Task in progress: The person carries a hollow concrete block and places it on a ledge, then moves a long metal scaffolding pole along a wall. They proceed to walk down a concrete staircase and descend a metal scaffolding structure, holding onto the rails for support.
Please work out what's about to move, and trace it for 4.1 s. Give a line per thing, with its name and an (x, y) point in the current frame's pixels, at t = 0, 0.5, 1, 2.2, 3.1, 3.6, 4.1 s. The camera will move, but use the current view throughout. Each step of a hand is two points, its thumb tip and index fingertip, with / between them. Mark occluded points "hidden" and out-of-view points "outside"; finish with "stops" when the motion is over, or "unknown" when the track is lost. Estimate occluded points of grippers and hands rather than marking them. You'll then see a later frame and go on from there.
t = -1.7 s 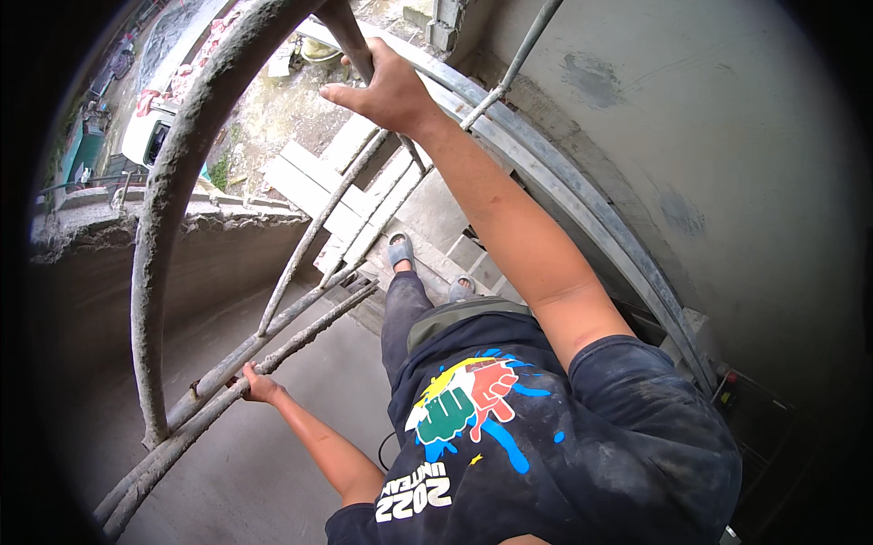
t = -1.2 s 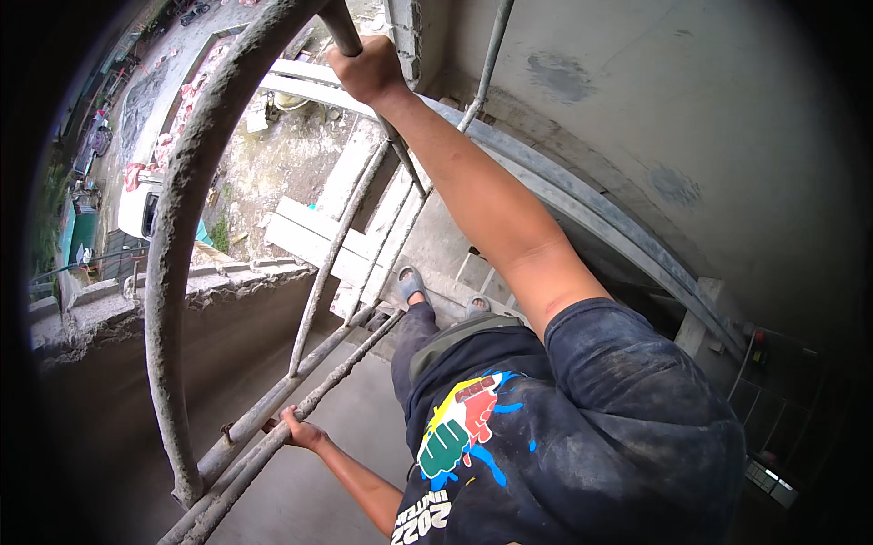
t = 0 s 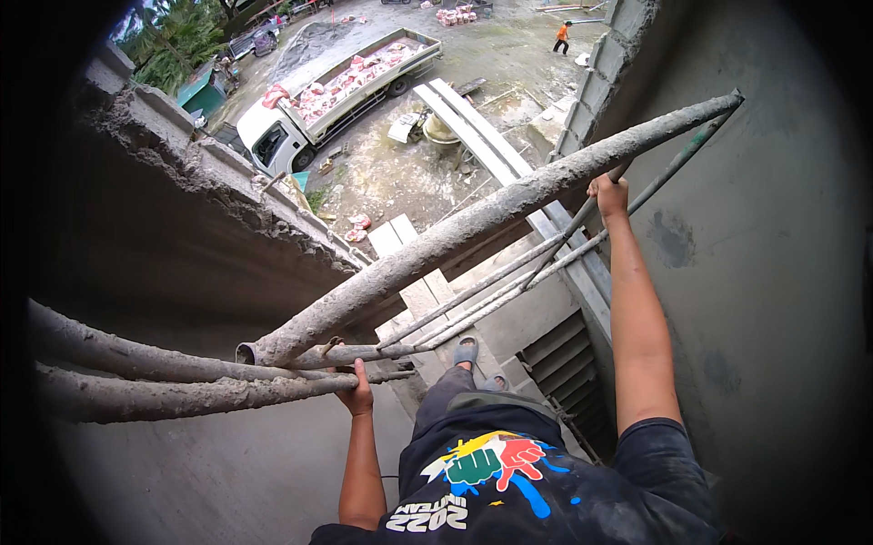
metal scaffolding frame: (562, 238) (564, 227) (542, 203) (520, 179) (531, 198) (539, 168) (539, 164)
pair of long cement-crusted scaffolding poles: (293, 388) (288, 372) (279, 371) (262, 345) (272, 368) (279, 345) (283, 308)
left hand: (358, 362)/(339, 349) (350, 348)/(334, 337) (318, 345)/(305, 333) (324, 333)/(299, 324) (323, 337)/(302, 320) (327, 323)/(306, 303) (327, 305)/(310, 293)
right hand: (598, 171)/(598, 183) (601, 137)/(600, 146) (595, 87)/(585, 106) (535, 68)/(540, 83) (594, 92)/(586, 99) (569, 71)/(571, 91) (535, 64)/(540, 80)

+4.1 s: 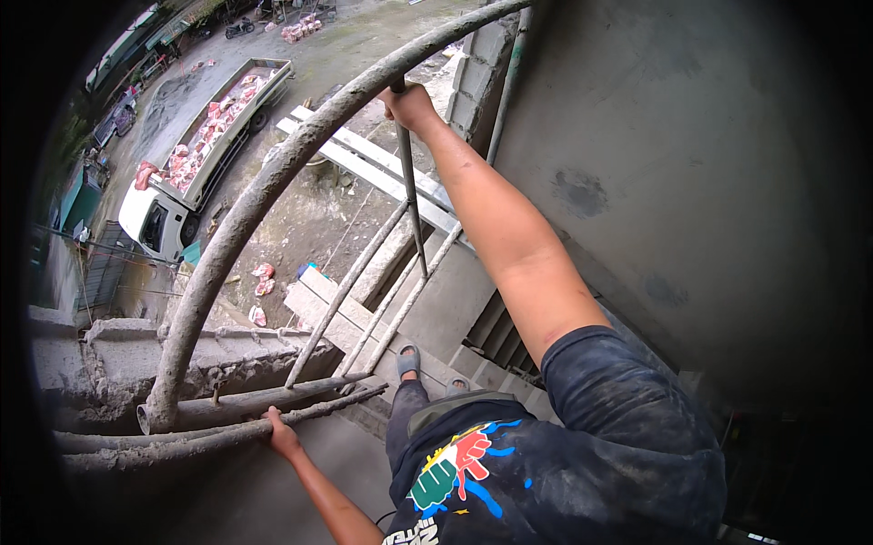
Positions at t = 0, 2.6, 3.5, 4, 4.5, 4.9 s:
pair of long cement-crusted scaffolding poles: (239, 433) (706, 338) (695, 372) (651, 352) (654, 366) (668, 356)
right hand: (375, 88)/(385, 103) (676, 383)/(655, 336) (615, 448)/(617, 446) (606, 454)/(608, 449) (617, 446)/(613, 441) (633, 438)/(629, 433)

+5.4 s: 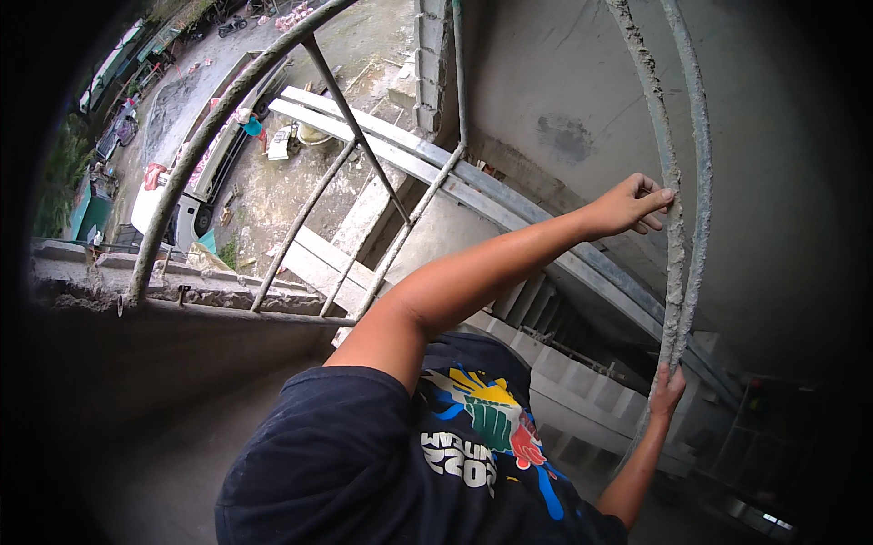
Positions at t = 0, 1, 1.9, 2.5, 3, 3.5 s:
pair of long cement-crusted scaffolding poles: (687, 252) (672, 325) (634, 345) (648, 364) (652, 365) (644, 371)
left hand: (665, 196)/(656, 202) (374, 323)/(361, 321) (620, 332)/(624, 277) (647, 385)/(642, 354) (652, 365)/(633, 341) (573, 349)/(546, 303)
right hand: (663, 363)/(665, 359) (688, 405)/(701, 412) (730, 406)/(766, 385) (694, 385)/(724, 350) (824, 441)/(849, 309) (838, 402)/(825, 360)

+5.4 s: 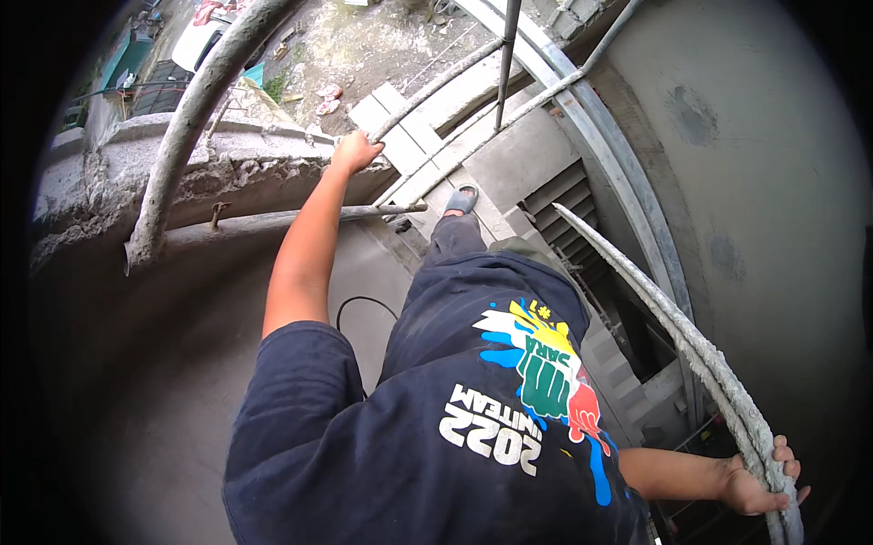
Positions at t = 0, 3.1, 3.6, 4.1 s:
metal scaffolding frame: (506, 42) hidden hidden outside
pair of long cement-crusted scaffolding poles: (709, 368) (362, 488) (317, 480) (376, 513)
right hand: (788, 501)/(806, 484) (347, 519)/(315, 502) (355, 498)/(326, 481) (442, 478)/(416, 475)

